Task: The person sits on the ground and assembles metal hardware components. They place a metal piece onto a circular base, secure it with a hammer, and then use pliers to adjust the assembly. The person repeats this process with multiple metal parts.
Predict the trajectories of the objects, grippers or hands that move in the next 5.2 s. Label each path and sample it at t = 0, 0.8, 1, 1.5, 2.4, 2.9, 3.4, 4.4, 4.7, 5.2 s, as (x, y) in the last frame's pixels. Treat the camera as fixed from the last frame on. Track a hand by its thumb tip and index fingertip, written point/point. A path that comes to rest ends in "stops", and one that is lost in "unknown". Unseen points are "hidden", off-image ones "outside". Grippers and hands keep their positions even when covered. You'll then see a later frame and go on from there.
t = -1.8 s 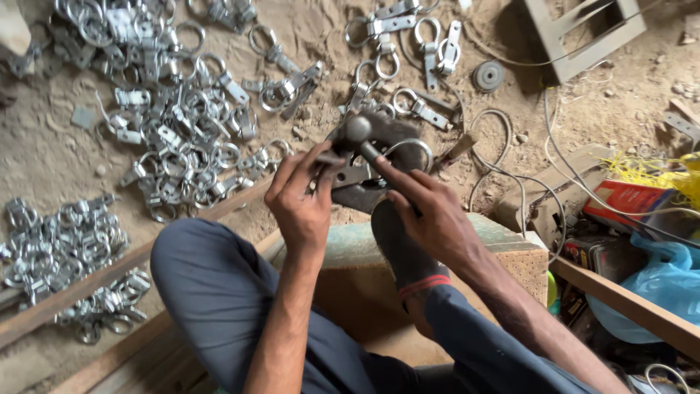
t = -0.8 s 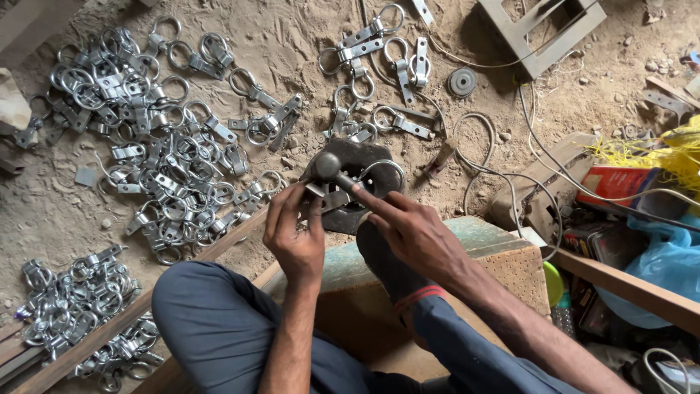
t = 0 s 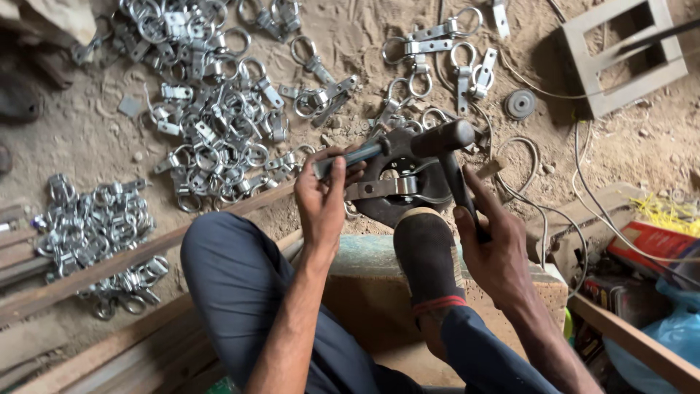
dark steel hammer: (448, 158) (457, 166) (426, 167) (461, 165) (453, 179) (453, 178) (436, 179) (435, 175) (454, 174) (509, 162)
steel chisel: (350, 158) (352, 162) (354, 164) (354, 163) (366, 175) (366, 179) (367, 166) (368, 179) (364, 165) (353, 165)
left hand: (341, 160)/(343, 151) (341, 162)/(345, 158) (343, 166)/(346, 160) (350, 173)/(346, 161) (346, 173)/(348, 168) (353, 184)/(355, 173) (349, 179)/(346, 167) (356, 181)/(356, 175) (350, 178)/(346, 168) (341, 175)/(342, 172)
right hand: (459, 213)/(468, 171) (453, 217)/(449, 180) (440, 218)/(441, 176) (470, 225)/(480, 186) (461, 230)/(468, 191) (461, 229)/(468, 193) (447, 227)/(450, 189) (443, 225)/(447, 188) (458, 224)/(467, 188) (466, 218)/(480, 192)

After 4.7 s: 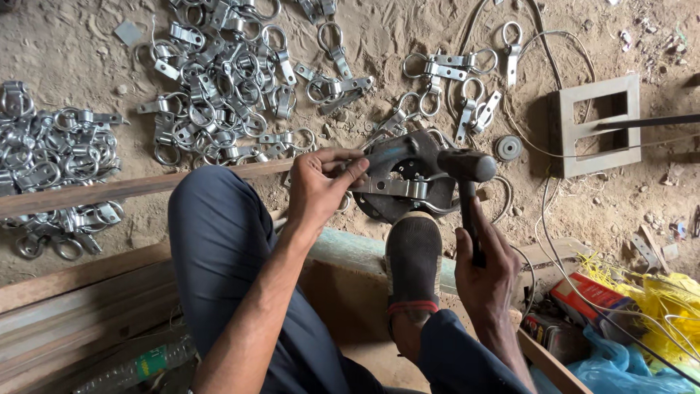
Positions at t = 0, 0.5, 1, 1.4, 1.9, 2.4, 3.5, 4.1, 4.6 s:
dark steel hammer: (467, 184) (540, 181) (478, 196) (468, 180) (544, 152) (452, 188) stops
steel chisel: (381, 158) (370, 155) (377, 155) (378, 158) (379, 155) (376, 161) (381, 163) (393, 173) (382, 162)
left hand: (364, 167)/(360, 156) (357, 162)/(356, 160) (367, 166)/(360, 154) (370, 172)/(363, 157) (369, 171)/(365, 158) (364, 174)/(360, 152) (383, 178)/(379, 154) (387, 185)/(385, 165) (379, 186)/(360, 147)
right hand: (460, 232)/(478, 199) (487, 225)/(504, 203) (466, 241)/(487, 210) (463, 229)/(482, 195) (497, 210)/(519, 170) (447, 236)/(463, 202) (448, 221)/(458, 193) (447, 220)/(456, 194) (450, 223)/(454, 206)

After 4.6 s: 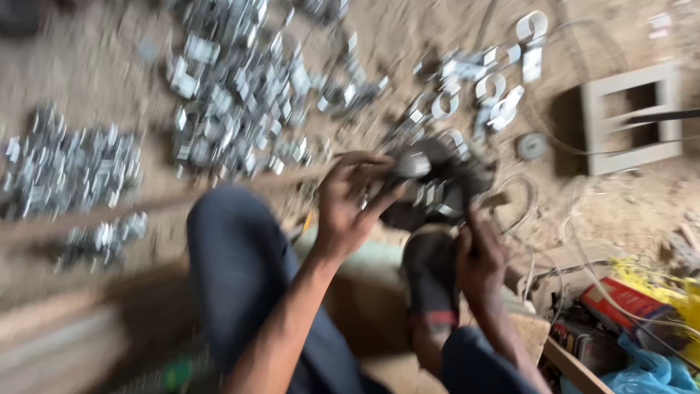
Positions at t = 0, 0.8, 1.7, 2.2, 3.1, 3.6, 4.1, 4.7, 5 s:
dark steel hammer: (471, 192) (460, 198) (467, 197) (477, 189) (474, 187) (483, 195) (643, 262) (512, 220) (517, 219)
steel chisel: (398, 172) (380, 171) (387, 171) (372, 151) (387, 160) (392, 172) (402, 174) (376, 179) (385, 197)
left hand: (395, 196)/(375, 157) (387, 184)/(357, 136) (399, 181)/(381, 144) (394, 167)/(370, 145) (399, 175)/(392, 158) (403, 184)/(400, 168) (405, 185)/(406, 164) (389, 188)/(382, 175) (399, 204)/(396, 188)
right hand: (467, 230)/(471, 213) (456, 233)/(467, 202) (468, 229)/(471, 207) (471, 226)/(483, 198) (466, 222)/(479, 195) (481, 231)/(489, 202) (553, 267)/(590, 242) (507, 271)/(523, 235) (509, 270)/(529, 236)

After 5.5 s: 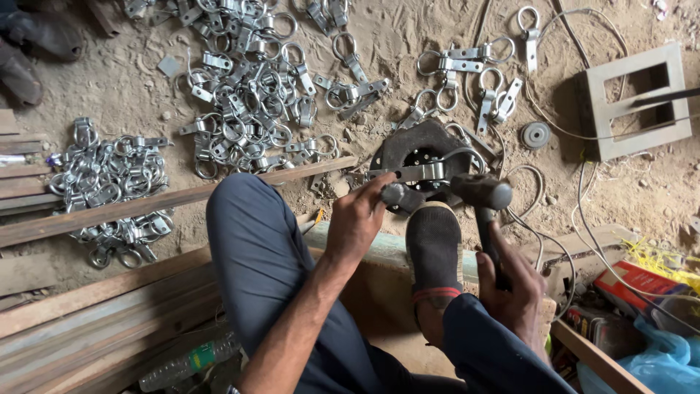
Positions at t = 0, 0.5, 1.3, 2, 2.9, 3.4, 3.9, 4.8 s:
dark steel hammer: (483, 208) (594, 311) (510, 222) (516, 211) (484, 229) (451, 243) (444, 260) (425, 259)
steel chisel: (390, 194) (399, 191) (372, 177) (394, 174) (359, 185) hidden hidden (378, 226)
left hand: (389, 193)/(393, 176) (395, 200)/(396, 178) (383, 184)/(379, 170) (394, 185)/(388, 164) (373, 201)/(372, 190) (353, 287)/(354, 284) (343, 276)/(343, 266) (379, 235)/(382, 218)
right hand: (480, 256)/(493, 223) (470, 254)/(477, 219) (502, 266)/(522, 234) (480, 260)/(487, 224) (484, 272)/(497, 242) (462, 284)/(461, 255) (461, 302)/(461, 263) (450, 274)/(463, 229)

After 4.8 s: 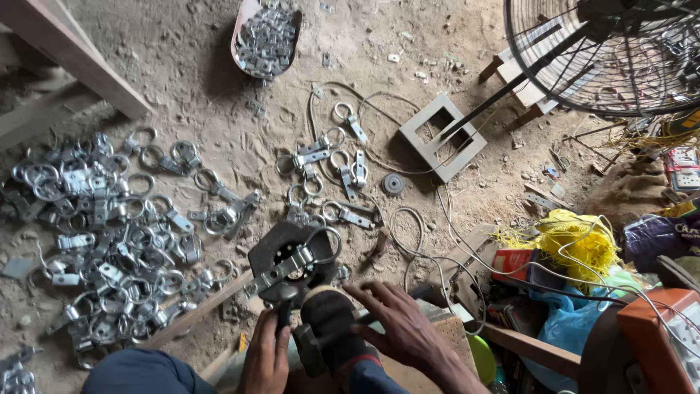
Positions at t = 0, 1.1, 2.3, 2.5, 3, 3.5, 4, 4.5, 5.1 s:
dark steel hammer: (328, 346) (328, 346) (328, 346) (328, 346) (328, 346) (328, 346) (328, 346) (328, 346) (328, 326)
steel chisel: (283, 316) (337, 299) (333, 309) (348, 296) (334, 304) (341, 292) (356, 315) (359, 309) (372, 304)
left hand: (287, 326)/(285, 307) (294, 304)/(290, 301) (290, 301)/(291, 300) (284, 298)/(290, 301) (294, 303)/(293, 301) (326, 333)/(302, 308) (291, 302)/(295, 307) (292, 302)/(293, 306) (304, 306)/(301, 316)
right hand: (354, 331)/(348, 286) (355, 319)/(335, 295) (339, 323)/(328, 305) (361, 306)/(349, 294) (342, 312)/(330, 297) (350, 305)/(338, 290) (346, 317)/(341, 307) (352, 312)/(346, 303) (366, 310)/(364, 303)

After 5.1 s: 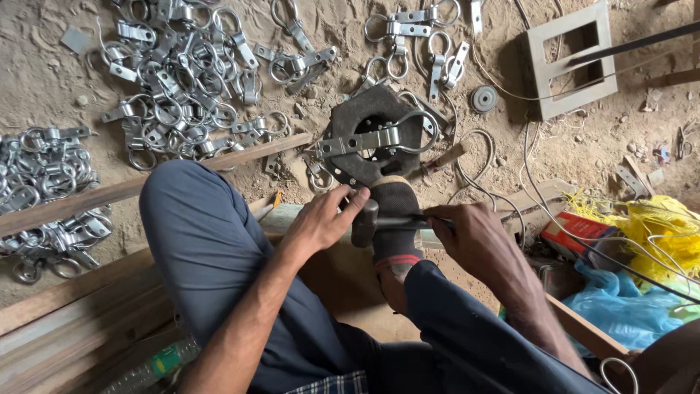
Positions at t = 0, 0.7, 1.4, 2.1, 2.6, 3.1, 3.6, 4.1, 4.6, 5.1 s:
steel chisel: (440, 219) (423, 223) (425, 223) (421, 216) (425, 225) (415, 221) (421, 206) (427, 181) (419, 181) (425, 183)
shiny metal strap with ring: (383, 138) (383, 138) (383, 138) (383, 138) (383, 138) (383, 138) (383, 138) (378, 144) (373, 163) (384, 160)
left hand: (366, 193)/(353, 202) (381, 215)/(359, 194) (380, 215)/(355, 195) (377, 216)/(355, 199) (352, 180)/(345, 181) (354, 184)/(343, 183) (337, 177)/(329, 172) (331, 159)/(323, 151) (319, 166)/(320, 158) (333, 168)/(328, 158)
right hand: (433, 222)/(429, 215) (428, 249)/(424, 216) (425, 237)/(424, 215) (420, 219)/(420, 203) (416, 224)/(409, 211) (405, 219)/(400, 206) (420, 211)/(413, 187) (435, 194)/(435, 173) (426, 195)/(426, 176) (431, 198)/(434, 180)

